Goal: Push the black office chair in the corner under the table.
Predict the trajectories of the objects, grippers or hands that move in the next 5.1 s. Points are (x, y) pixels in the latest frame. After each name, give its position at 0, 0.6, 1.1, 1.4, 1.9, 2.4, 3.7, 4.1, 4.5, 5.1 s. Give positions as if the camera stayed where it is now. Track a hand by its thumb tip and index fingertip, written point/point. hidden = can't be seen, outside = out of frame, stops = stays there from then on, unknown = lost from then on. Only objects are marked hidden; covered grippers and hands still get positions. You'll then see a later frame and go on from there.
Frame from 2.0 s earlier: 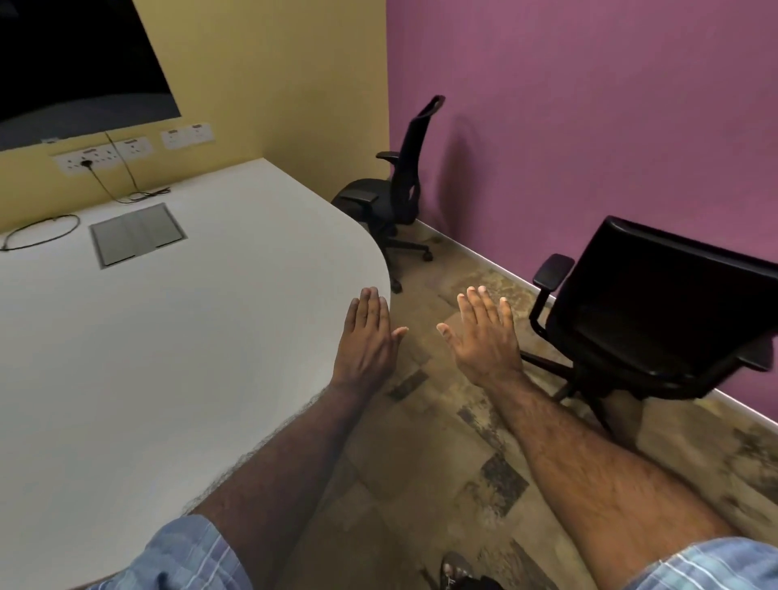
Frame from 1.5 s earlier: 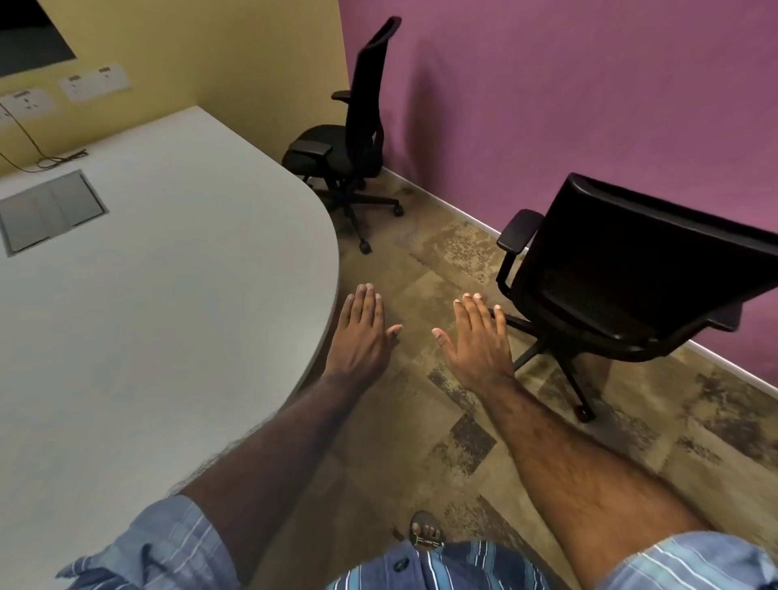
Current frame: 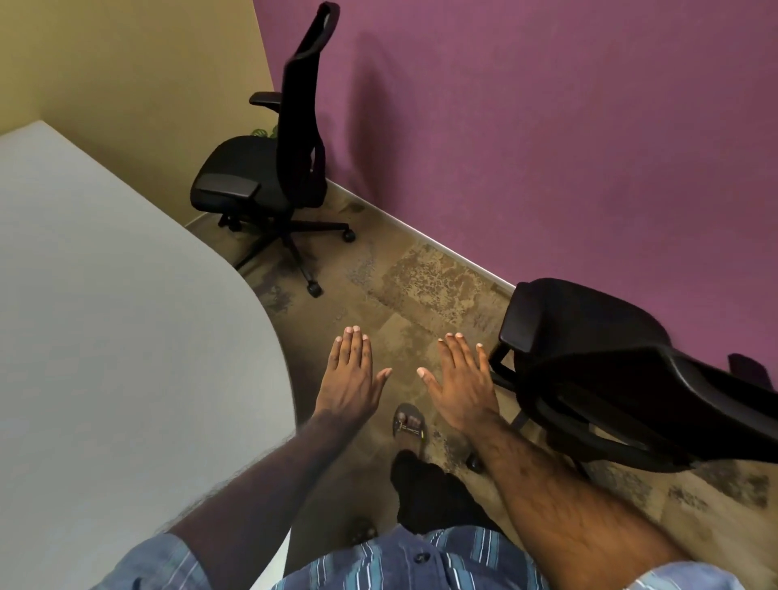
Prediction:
black office chair: (282, 170) (282, 170) (282, 170) (282, 170) (282, 170) (282, 170) (284, 170) (281, 179) (276, 182) (264, 188)
left hand: (389, 367)/(363, 333) (399, 246)/(375, 228) (403, 180)/(383, 166) (393, 136)/(375, 127) (382, 83)/(361, 75) (382, 31)/(357, 23) (292, 43)/(290, 74) (279, 54)/(284, 82) (276, 53)/(278, 89) (254, 54)/(247, 91)
right hand: (423, 366)/(443, 337) (423, 254)/(437, 239) (419, 189)/(432, 181) (403, 149)/(415, 142) (382, 83)/(389, 82) (369, 21)/(366, 12) (313, 26)/(309, 46) (305, 35)/(300, 55) (300, 31)/(291, 56) (270, 26)/(270, 55)

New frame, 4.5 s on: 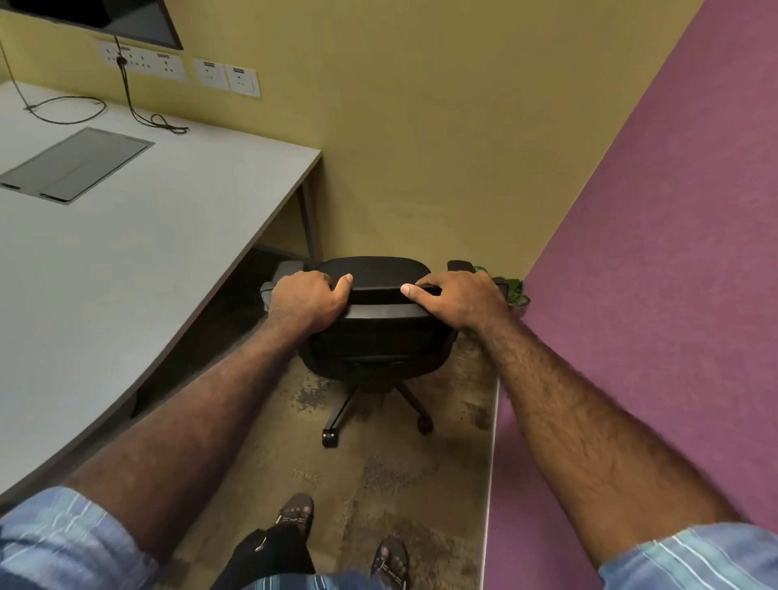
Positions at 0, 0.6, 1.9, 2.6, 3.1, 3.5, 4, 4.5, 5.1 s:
black office chair: (377, 335) (371, 322) (376, 277) (369, 265) (350, 253) (339, 236) (339, 217) (326, 200) (312, 189)
left hand: (352, 276)/(326, 305) (359, 251)/(327, 271) (381, 224)/(368, 248) (375, 209)/(369, 240) (346, 197)/(345, 231) (327, 182)/(329, 215) (316, 162)/(320, 190) (297, 152)/(298, 179) (267, 149)/(267, 174)
right hand: (402, 282)/(413, 284) (397, 243)/(412, 259) (423, 187)/(431, 205) (409, 174)/(418, 189) (375, 164)/(383, 180) (354, 149)/(359, 166) (342, 132)/(338, 147) (318, 123)/(321, 138) (295, 117)/(301, 133)

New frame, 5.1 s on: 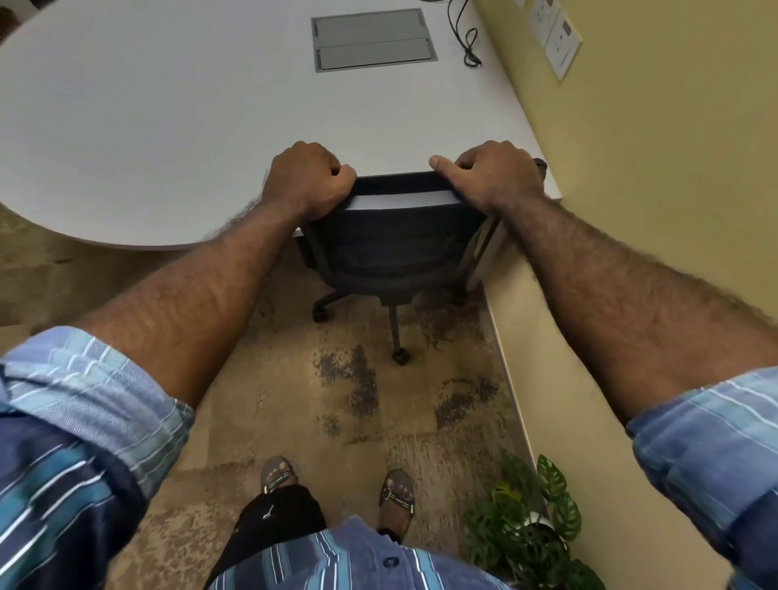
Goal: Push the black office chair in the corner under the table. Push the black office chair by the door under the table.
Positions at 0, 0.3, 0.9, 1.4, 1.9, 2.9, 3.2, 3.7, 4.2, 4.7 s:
black office chair: (391, 247) (393, 237) (373, 239) (337, 250) (299, 232) stops
left hand: (343, 167)/(319, 194) (355, 160)/(333, 185) (345, 158)/(333, 187) (302, 174)/(290, 196) (125, 249)/(110, 250) outside outside outside outside outside
right hand: (433, 152)/(457, 173) (446, 138)/(468, 163) (391, 153)/(415, 176) (306, 168)/(344, 179) (130, 192)/(184, 181) outside outside outside outside outside

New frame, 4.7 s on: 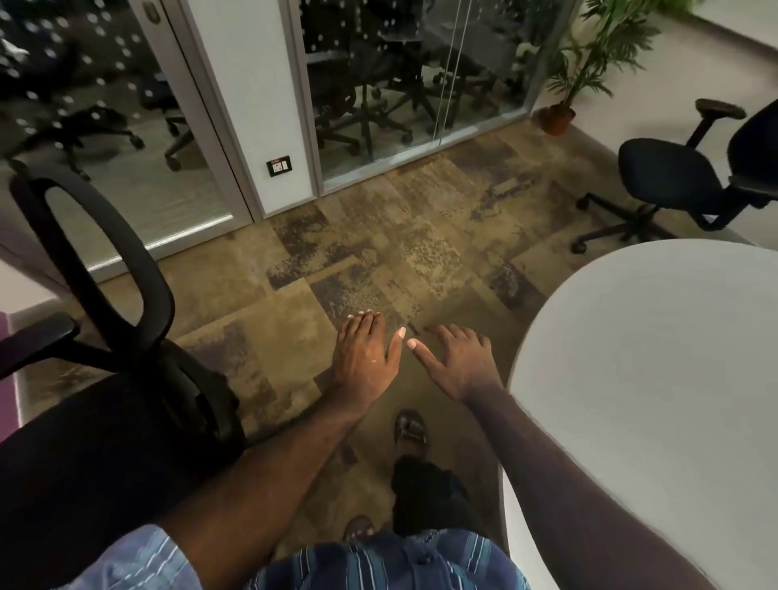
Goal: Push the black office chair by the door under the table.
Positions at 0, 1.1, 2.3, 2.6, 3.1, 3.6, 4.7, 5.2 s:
black office chair: (115, 408) (115, 408) (115, 408) (115, 408) (115, 408) (115, 408) (142, 414) (145, 414)
left hand: (397, 333)/(374, 322) (355, 178)/(343, 184) (185, 130)/(170, 149) (171, 142)/(157, 159) (153, 164)/(138, 194) (110, 189)/(91, 232) (35, 282)/(101, 312) (61, 270)/(127, 303)
right hand: (412, 341)/(427, 331) (377, 185)/(384, 189) (199, 110)/(197, 124) (180, 121)/(173, 136) (161, 145)/(136, 164) (108, 165)/(60, 176) (43, 226)/(43, 256) (44, 212)/(41, 252)

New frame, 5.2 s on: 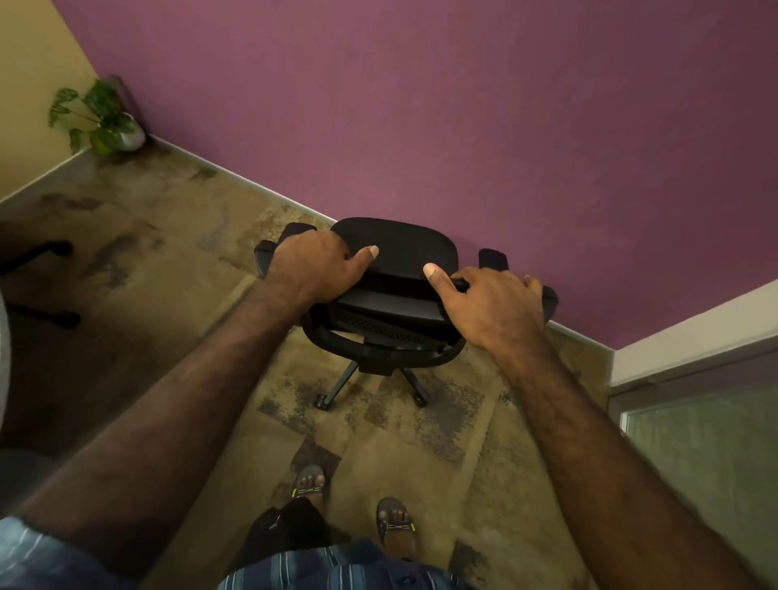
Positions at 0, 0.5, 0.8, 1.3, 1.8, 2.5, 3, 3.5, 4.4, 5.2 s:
black office chair: (389, 310) (387, 334) (381, 355) (345, 364) (293, 326) (208, 258) (202, 224) (214, 198) (180, 134) (214, 122)
left hand: (375, 246)/(333, 271) (354, 269)/(318, 298) (334, 300)/(302, 321) (287, 315)/(264, 350) (227, 271)/(211, 309) (153, 198)/(149, 235) (115, 168)/(119, 212) (126, 150)/(139, 186) (136, 88)/(153, 124) (177, 71)/(199, 107)
right hand: (428, 265)/(453, 278) (419, 290)/(448, 293) (407, 313)/(432, 306) (361, 313)/(387, 302) (296, 262)/(329, 261) (211, 174)/(255, 191) (185, 140)/(236, 167) (189, 114)/(232, 139) (156, 51)/(184, 77) (175, 37)/(193, 66)

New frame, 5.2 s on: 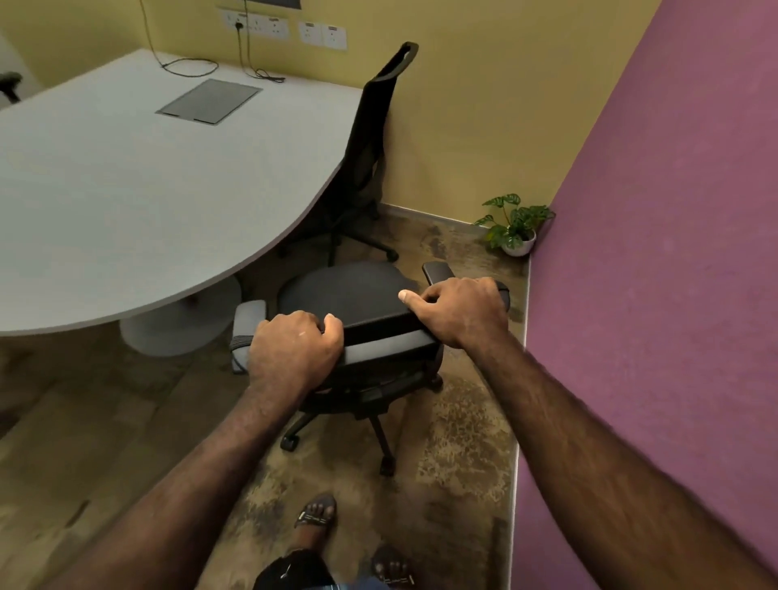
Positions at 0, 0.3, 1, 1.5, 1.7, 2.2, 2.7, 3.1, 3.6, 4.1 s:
black office chair: (367, 355) (364, 360) (300, 334) (263, 300) (259, 292) (261, 264) (251, 238) (259, 225) (262, 222) (246, 233)
left hand: (334, 314)/(321, 348) (331, 319)/(319, 354) (247, 278)/(235, 316) (205, 240)/(191, 277) (198, 230)/(184, 266) (203, 205)/(193, 239) (186, 183)/(175, 206) (203, 173)/(196, 189) (200, 171)/(198, 188) (183, 158)/(188, 187)
right hand: (403, 286)/(421, 307) (401, 286)/(419, 304) (312, 254)/(342, 275) (270, 220)/(304, 244) (263, 208)/(296, 232) (260, 179)/(295, 205) (242, 162)/(277, 185) (249, 144)/(279, 164) (252, 139)/(278, 161) (194, 172)/(221, 193)

